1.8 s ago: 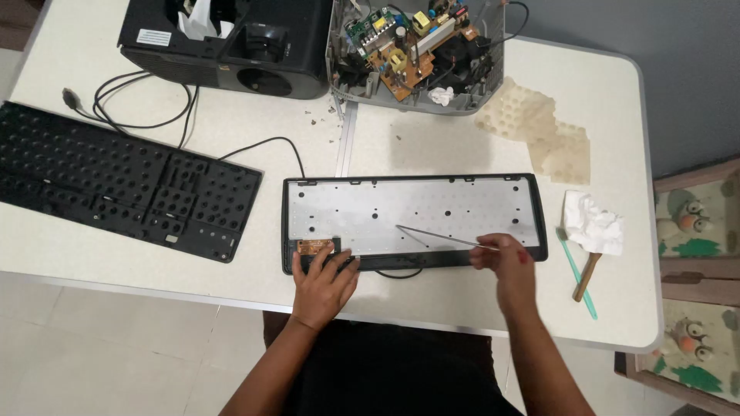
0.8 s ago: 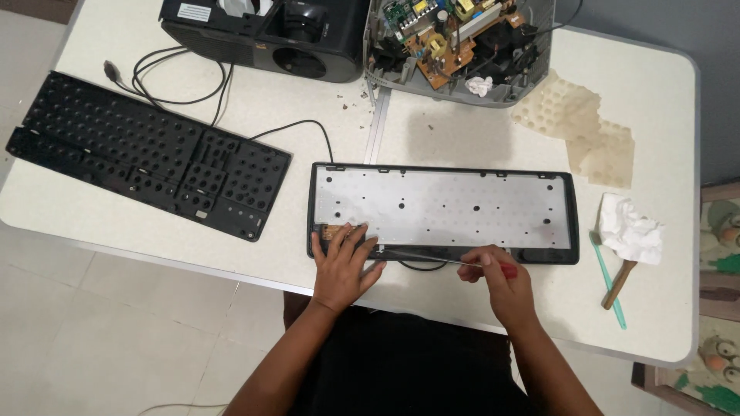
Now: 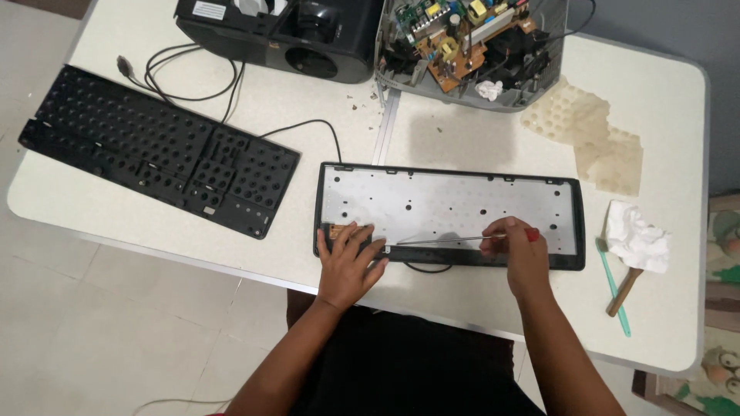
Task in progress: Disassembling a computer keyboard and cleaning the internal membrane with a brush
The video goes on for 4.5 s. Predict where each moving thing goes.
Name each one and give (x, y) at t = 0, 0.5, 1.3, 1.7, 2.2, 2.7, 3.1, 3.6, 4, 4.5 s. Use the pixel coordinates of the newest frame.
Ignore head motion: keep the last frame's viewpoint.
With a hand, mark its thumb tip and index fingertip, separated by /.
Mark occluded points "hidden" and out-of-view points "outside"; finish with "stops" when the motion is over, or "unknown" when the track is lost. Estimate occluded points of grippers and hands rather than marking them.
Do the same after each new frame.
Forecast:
red-handled screwdriver: (476, 238) (453, 242) (460, 247) (459, 255) (457, 257) (443, 276) (476, 266) (509, 274) (462, 287) (490, 288)
right hand: (510, 219)/(486, 233) (466, 225)/(451, 241) (438, 237)/(430, 249) (440, 241)/(428, 253) (437, 240)/(426, 254) (428, 257)/(421, 271) (459, 246)/(446, 253) (499, 254)/(482, 260) (448, 268)/(433, 274) (477, 266)/(465, 266)

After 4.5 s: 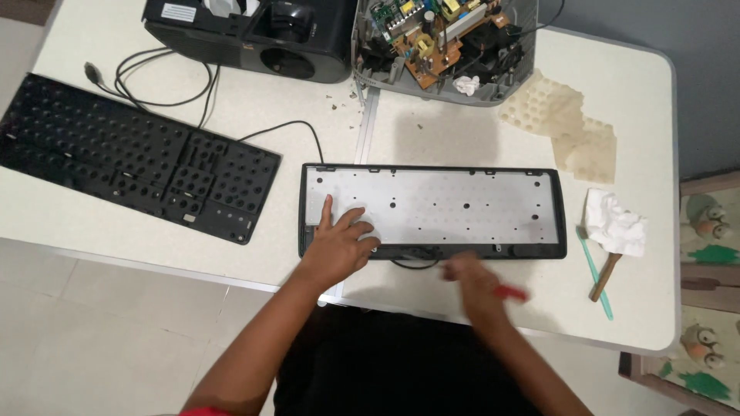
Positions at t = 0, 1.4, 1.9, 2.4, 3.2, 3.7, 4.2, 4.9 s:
red-handled screwdriver: (476, 281) (511, 235) (520, 226) (474, 181) (382, 167) (368, 149) (453, 246) (480, 278)
left hand: (369, 251)/(374, 245) (379, 261)/(375, 246) (379, 262)/(375, 248) (379, 262)/(375, 248) (381, 261)/(375, 247) (380, 261)/(375, 247) (379, 261)/(375, 244) (389, 245)/(383, 218)
right hand: (463, 260)/(452, 260) (495, 247)/(503, 253) (517, 235)/(516, 246) (470, 180)/(463, 175) (379, 180)/(374, 167) (363, 160)/(360, 147) (462, 253)/(448, 244) (491, 281)/(474, 272)

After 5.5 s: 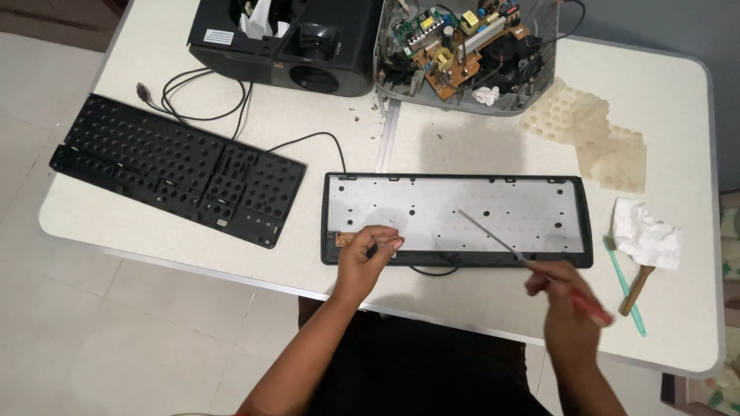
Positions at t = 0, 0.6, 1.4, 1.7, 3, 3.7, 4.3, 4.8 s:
red-handled screwdriver: (538, 270) (531, 285) (532, 284) (527, 280) (506, 248) (449, 246) stops
left hand: (399, 243)/(396, 236) (407, 265)/(411, 253) (407, 265)/(412, 253) (407, 266)/(413, 256) (391, 269)/(382, 247) (396, 264)/(389, 253) stops
right hand: (555, 280)/(530, 273) (569, 276)/(530, 280) (568, 274)/(531, 278) (560, 271)/(526, 278) (551, 246)/(578, 232) (469, 247)/(491, 224) (462, 249)/(482, 225) (459, 249)/(480, 225)

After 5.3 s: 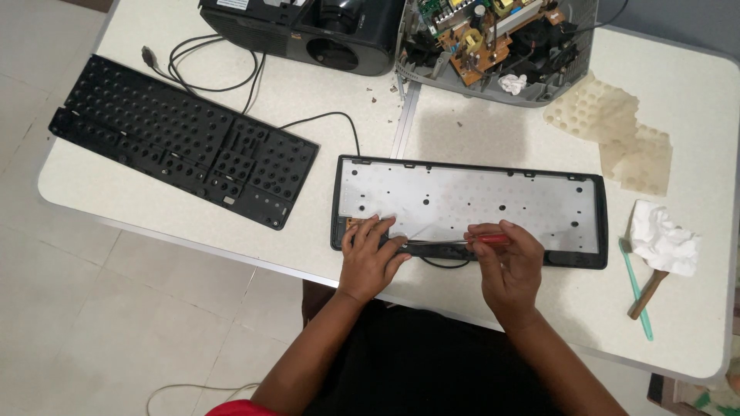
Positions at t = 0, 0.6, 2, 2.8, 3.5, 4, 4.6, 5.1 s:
red-handled screwdriver: (465, 242) (469, 242) (440, 235) (437, 236) (434, 235) (436, 236) (438, 235) (433, 240)
right hand: (480, 245)/(505, 220) (491, 246)/(516, 223) (452, 240)/(454, 214) (434, 241)/(436, 214) (442, 239)/(431, 214) (443, 233)/(433, 211) (441, 233)/(445, 212) (436, 239)/(444, 228)

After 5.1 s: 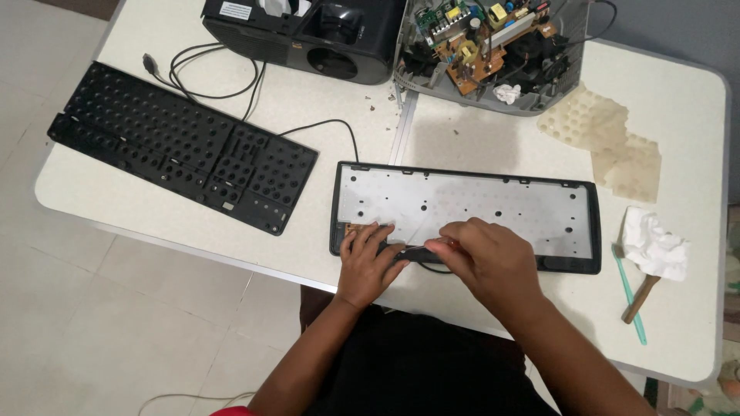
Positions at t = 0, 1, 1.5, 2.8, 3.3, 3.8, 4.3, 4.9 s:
right hand: (434, 244)/(441, 234) (430, 249)/(448, 256) (445, 267)/(428, 244) (436, 249)/(448, 234) (447, 257)/(440, 241) (444, 264)/(428, 241) (430, 253)/(427, 243) (450, 261)/(442, 226)

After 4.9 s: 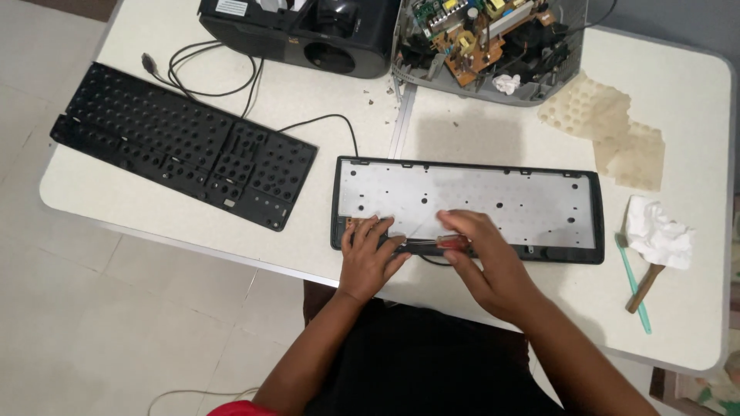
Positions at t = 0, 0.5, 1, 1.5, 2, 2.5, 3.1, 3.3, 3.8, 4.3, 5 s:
red-handled screwdriver: (439, 242) (436, 230) (430, 236) (453, 233) (655, 245) (707, 256) (569, 247) (565, 263) (559, 281) (619, 257) (641, 263)
right hand: (448, 253)/(440, 219) (443, 227)/(438, 216) (431, 234)/(429, 223) (456, 234)/(461, 221) (737, 254)/outside outside (614, 248)/(611, 247) (610, 255)/(608, 256) (598, 270)/(593, 262) (700, 263)/(675, 262) (687, 256)/(676, 252)

